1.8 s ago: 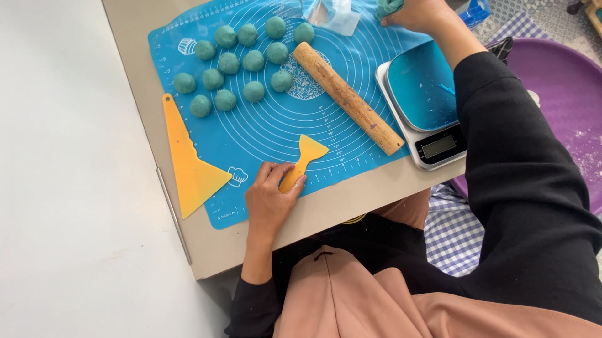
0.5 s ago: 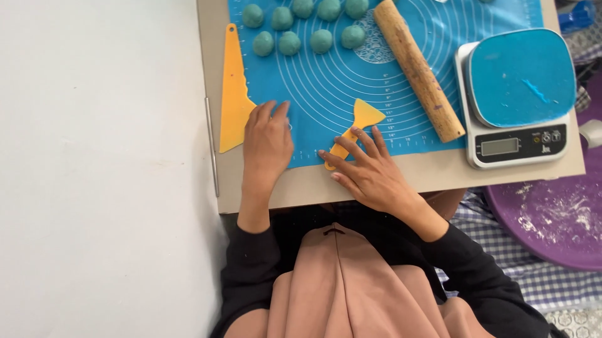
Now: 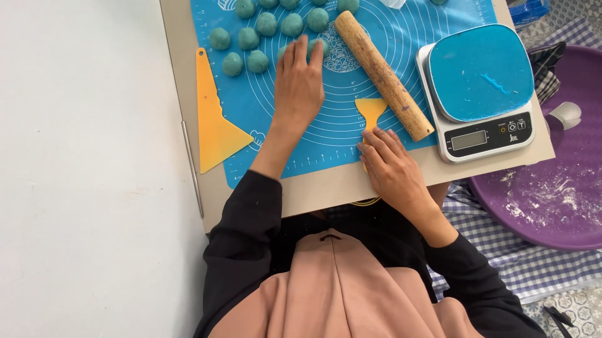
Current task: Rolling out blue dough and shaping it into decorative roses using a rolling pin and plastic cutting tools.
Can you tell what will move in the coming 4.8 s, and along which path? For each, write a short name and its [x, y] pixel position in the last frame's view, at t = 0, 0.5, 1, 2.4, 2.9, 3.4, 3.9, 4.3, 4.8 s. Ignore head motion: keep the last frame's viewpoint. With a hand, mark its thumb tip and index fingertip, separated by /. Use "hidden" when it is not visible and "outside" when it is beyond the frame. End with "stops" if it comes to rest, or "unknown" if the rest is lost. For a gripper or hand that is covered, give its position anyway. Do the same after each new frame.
wooden rolling pin: [384, 76] [384, 76] [384, 76] [328, 116] [309, 111] [308, 109] [304, 90] [304, 114] [315, 146]
small yellow scraper with handle: [371, 124] [371, 120] [374, 142] stops
blue dough piece: [319, 48] [319, 47] [311, 140] hidden hidden [308, 123] [302, 114] [306, 123] [307, 151]
left hand: [311, 71]/[316, 42] [324, 51]/[319, 32] [317, 148]/[309, 123] [295, 135]/[300, 106] [293, 127]/[297, 99] [290, 84]/[271, 51] [280, 53]/[258, 21] [289, 99]/[251, 77] [298, 160]/[267, 134]
right hand: [362, 158]/[362, 144] [365, 155]/[368, 142] [337, 163]/[329, 144] [321, 99]/[318, 91] [308, 70]/[317, 70] [301, 69]/[293, 35] [293, 35]/outside [299, 81]/[303, 41] [317, 132]/[319, 93]

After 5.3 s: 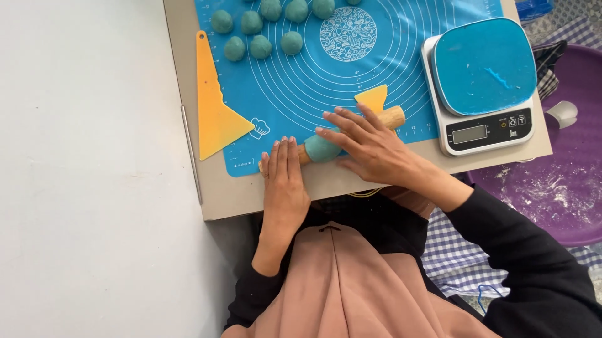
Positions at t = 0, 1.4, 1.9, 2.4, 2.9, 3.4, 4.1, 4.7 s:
wooden rolling pin: [332, 142] [297, 169] [284, 149] [270, 130] [277, 107] [293, 105] [303, 112] [320, 143]
small yellow scraper with handle: [375, 109] [375, 109] [375, 109] [374, 113] [393, 93] [400, 70] stops
blue dough piece: [322, 146] [308, 118] [307, 118] [307, 118] [307, 118] [299, 112] [304, 114] [305, 116]
left hand: [296, 172]/[294, 140] [268, 191]/[261, 168] unknown
right hand: [337, 161]/[317, 132] [318, 104]/[323, 94] [343, 88]/[345, 88] [397, 131]/[388, 110] [394, 104]/[388, 90] [312, 35]/[318, 17] [312, 64]/[315, 26] [350, 123]/[358, 85]

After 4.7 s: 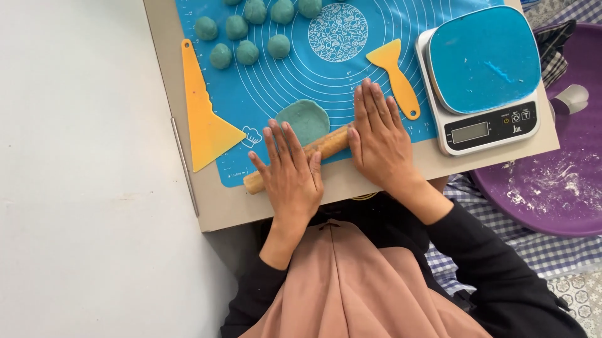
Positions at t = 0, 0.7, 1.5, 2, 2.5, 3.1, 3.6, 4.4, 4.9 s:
wooden rolling pin: [321, 150] [308, 128] [305, 103] [301, 87] [302, 80] [298, 133] [265, 127] [308, 110] [313, 108]
left hand: [318, 153]/[288, 124] [312, 140]/[312, 115] [305, 74]/[285, 40] [281, 30]/[258, 2] [286, 104]/[284, 78] [289, 171]/[280, 143] [251, 163]/[248, 148] [300, 122]/[296, 98] [310, 65]/[297, 31]
right hand: [350, 128]/[355, 89] [320, 102]/[334, 58] [317, 54]/[320, 13] unknown

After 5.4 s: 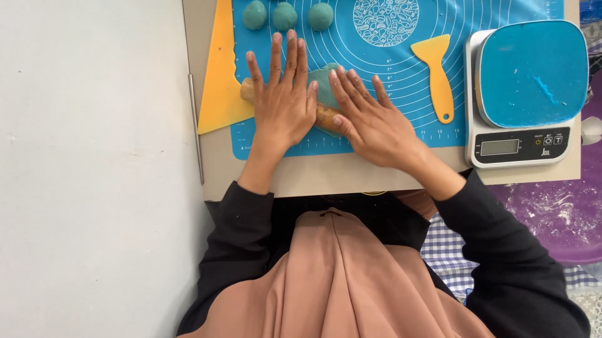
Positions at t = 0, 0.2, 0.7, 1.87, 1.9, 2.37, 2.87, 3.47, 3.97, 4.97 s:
wooden rolling pin: [318, 115] [311, 124] [305, 161] [337, 67] [336, 65] [337, 46] [329, 42] [290, 110] [264, 94] [315, 134]
blue dough piece: [324, 97] [318, 96] [327, 106] [325, 98] [324, 98] [322, 99] [322, 99] [321, 110] [306, 102] [319, 112]
left hand: [314, 81]/[299, 41] [302, 98]/[285, 59] [280, 172]/[287, 142] [318, 42]/[302, 1] [316, 38]/outside [316, 1]/outside [301, 66]/[311, 34] [270, 147]/[268, 119] [250, 132]/[240, 111] [316, 169]/[298, 140]
right hand: [335, 118]/[333, 76] [327, 133]/[330, 89] [318, 192]/[306, 161] outside outside outside outside [263, 70]/[253, 27] [209, 49]/[191, 5] [257, 82]/[237, 40]

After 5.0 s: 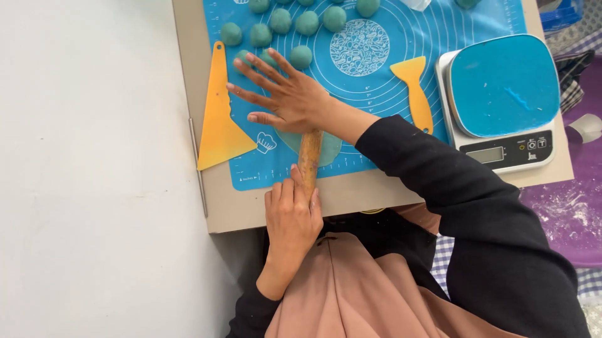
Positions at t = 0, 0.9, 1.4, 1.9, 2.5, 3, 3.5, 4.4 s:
wooden rolling pin: [309, 158] [346, 158] [296, 120] [288, 122] [290, 134] [308, 158] [310, 174] [304, 134]
blue dough piece: [311, 137] [301, 124] [309, 133] [301, 136] [301, 146] [303, 122] [313, 116] [310, 135]
left hand: [315, 190]/[294, 166] [344, 189]/[328, 177] [266, 136]/[270, 112] [276, 83]/[266, 63] [289, 98]/[264, 53] [296, 139]/[271, 106] [312, 188]/[307, 157] [325, 72]/[315, 38]
right hand: [252, 118]/[230, 84] [327, 109]/[316, 69] [312, 93]/[316, 52] [299, 105]/[302, 56] [306, 120]/[307, 74] [331, 160]/[338, 122] [357, 192]/[352, 166] [341, 161]/[336, 139]

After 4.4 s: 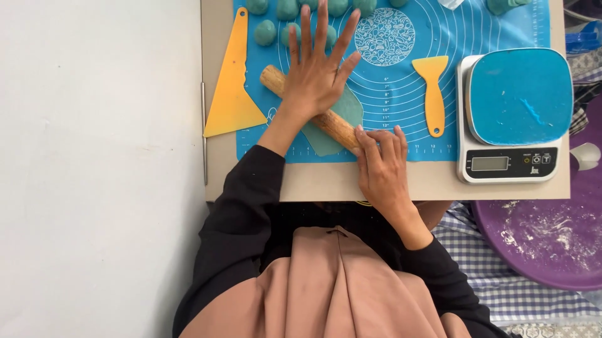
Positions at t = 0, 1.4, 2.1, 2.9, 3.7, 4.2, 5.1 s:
wooden rolling pin: [325, 117] [333, 126] [348, 89] [345, 44] [385, 77] [434, 78] [441, 78]
small yellow scraper with handle: [433, 93] [433, 93] [433, 93] [433, 93] [427, 97] [472, 104] [287, 26]
blue dough piece: [329, 120] [327, 104] [328, 106] [323, 103] stops
left hand: [356, 56]/[352, 18] [295, 124]/[313, 106] [322, 65]/[312, 29] [323, 56]/[322, 25] [397, 106]/[383, 66] [427, 93]/[420, 65] [306, 12]/[316, 28]
right hand: [358, 150]/[358, 126] [372, 153]/[361, 124] [370, 92]/[381, 50] outside [429, 133]/[444, 113] [473, 143]/[461, 151] [337, 81]/[329, 56]

